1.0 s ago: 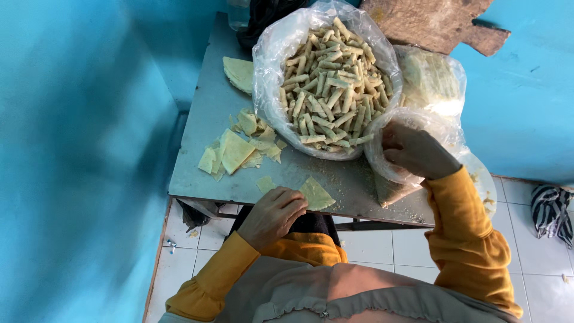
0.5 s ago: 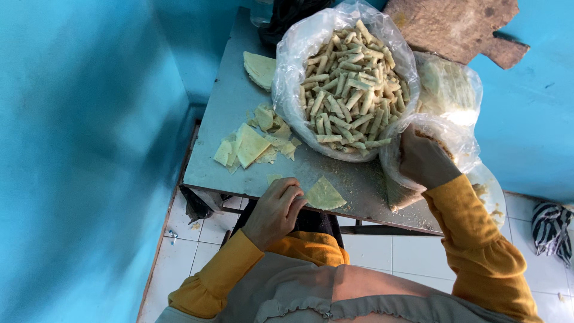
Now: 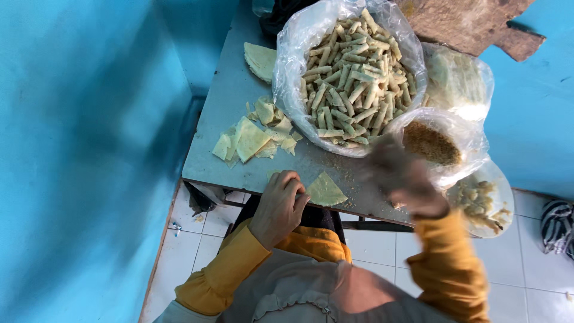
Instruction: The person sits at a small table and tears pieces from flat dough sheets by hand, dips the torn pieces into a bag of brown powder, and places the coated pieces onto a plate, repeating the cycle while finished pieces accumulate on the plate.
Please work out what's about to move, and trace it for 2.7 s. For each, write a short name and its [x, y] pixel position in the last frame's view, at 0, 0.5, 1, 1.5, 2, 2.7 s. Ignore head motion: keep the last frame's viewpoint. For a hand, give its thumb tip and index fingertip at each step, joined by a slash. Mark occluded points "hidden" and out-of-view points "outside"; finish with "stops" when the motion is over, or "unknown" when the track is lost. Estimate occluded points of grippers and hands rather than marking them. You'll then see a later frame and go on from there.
left hand: [308, 198]/[301, 193] [308, 197]/[305, 193] [315, 206]/[319, 198] [315, 208]/[322, 198] [313, 201]/[319, 196] [310, 197]/[315, 186]
right hand: [374, 175]/[375, 163] [348, 201]/[342, 192] [348, 199]/[352, 176] [342, 200]/[339, 179] [333, 208]/[336, 185] [335, 192]/[332, 173]

